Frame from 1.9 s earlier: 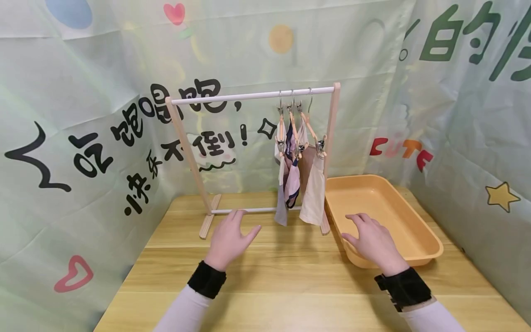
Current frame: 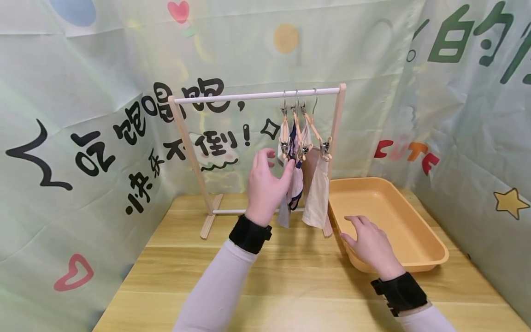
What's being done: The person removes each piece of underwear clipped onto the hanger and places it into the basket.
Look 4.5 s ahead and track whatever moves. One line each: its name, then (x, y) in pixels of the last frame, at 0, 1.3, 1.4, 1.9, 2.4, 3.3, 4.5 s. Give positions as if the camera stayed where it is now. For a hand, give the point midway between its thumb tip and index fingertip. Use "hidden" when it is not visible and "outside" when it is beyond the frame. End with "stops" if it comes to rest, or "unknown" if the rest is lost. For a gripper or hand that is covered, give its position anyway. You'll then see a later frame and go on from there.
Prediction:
wooden clip hanger: (285, 132) (285, 132) (285, 132) (285, 131) (285, 129) (272, 123) (263, 141)
gray underwear with white waistband: (285, 208) (289, 214) (290, 213) (287, 210) (287, 201) (280, 183) (270, 196)
left hand: (288, 157) (293, 145) (292, 144) (290, 142) (288, 143) (275, 138) (264, 160)

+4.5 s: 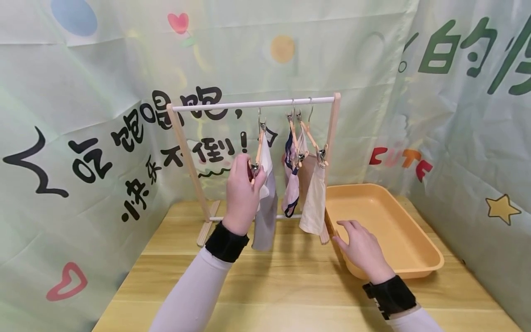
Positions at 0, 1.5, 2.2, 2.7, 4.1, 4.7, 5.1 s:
wooden clip hanger: (260, 148) (243, 174) (247, 177) (245, 180) (212, 189) (215, 186) (218, 187)
gray underwear with white waistband: (266, 201) (252, 223) (256, 228) (255, 230) (226, 244) (234, 238) (236, 239)
left hand: (261, 166) (241, 196) (246, 202) (243, 206) (186, 215) (176, 219) (174, 219)

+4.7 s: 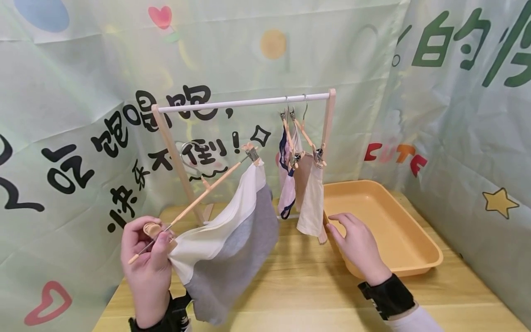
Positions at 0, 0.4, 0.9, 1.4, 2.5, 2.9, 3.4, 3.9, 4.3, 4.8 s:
wooden clip hanger: (207, 192) (211, 192) (222, 197) (239, 206) (275, 230) (278, 232) (279, 230) (283, 231) stops
gray underwear with white waistband: (230, 247) (232, 248) (236, 255) (244, 265) (264, 279) (265, 282) (266, 282) (269, 283) (271, 281) (277, 278)
left hand: (166, 230) (163, 230) (171, 226) (188, 225) (226, 233) (229, 234) (233, 232) (236, 232) stops
right hand: (334, 224) (334, 224) (336, 222) (339, 218) (348, 208) (347, 210) (343, 217) (340, 221) (341, 220) (344, 217)

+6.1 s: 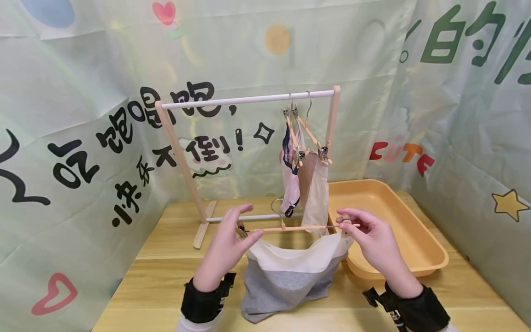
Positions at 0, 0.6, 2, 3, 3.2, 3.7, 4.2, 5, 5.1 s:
wooden clip hanger: (284, 229) (280, 235) (279, 238) (275, 237) stops
left hand: (262, 220) (292, 239) (288, 241) stops
right hand: (345, 219) (337, 226) (328, 228) stops

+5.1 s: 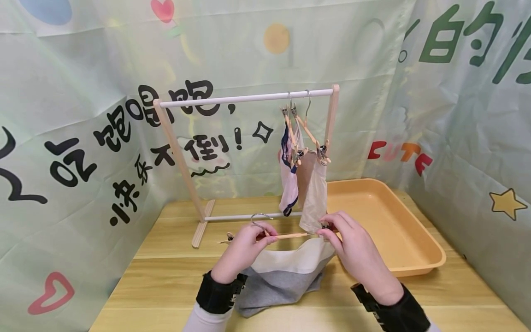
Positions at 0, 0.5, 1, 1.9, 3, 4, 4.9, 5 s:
wooden clip hanger: (273, 237) (273, 237) (274, 238) (273, 238) (279, 241) (285, 247) stops
left hand: (282, 240) (282, 240) (283, 241) (282, 240) (288, 245) (294, 251) (286, 236) (280, 230)
right hand: (325, 230) (325, 229) (325, 231) (324, 226) (291, 251) (295, 251) (298, 250) (300, 248)

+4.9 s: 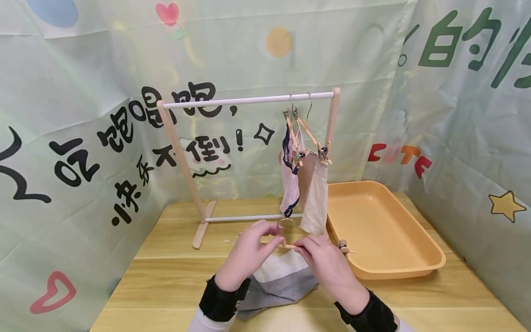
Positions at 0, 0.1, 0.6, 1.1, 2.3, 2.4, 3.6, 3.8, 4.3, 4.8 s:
wooden clip hanger: (285, 245) (285, 244) (290, 239) (292, 233) stops
gray underwear with white waistband: (280, 281) (280, 281) (274, 276) (268, 271) (267, 271) (268, 271) (269, 273) (270, 281) stops
left hand: (288, 236) (281, 230) (239, 211) (232, 211) (253, 222) stops
right hand: (300, 250) (301, 249) (305, 244) (308, 238) stops

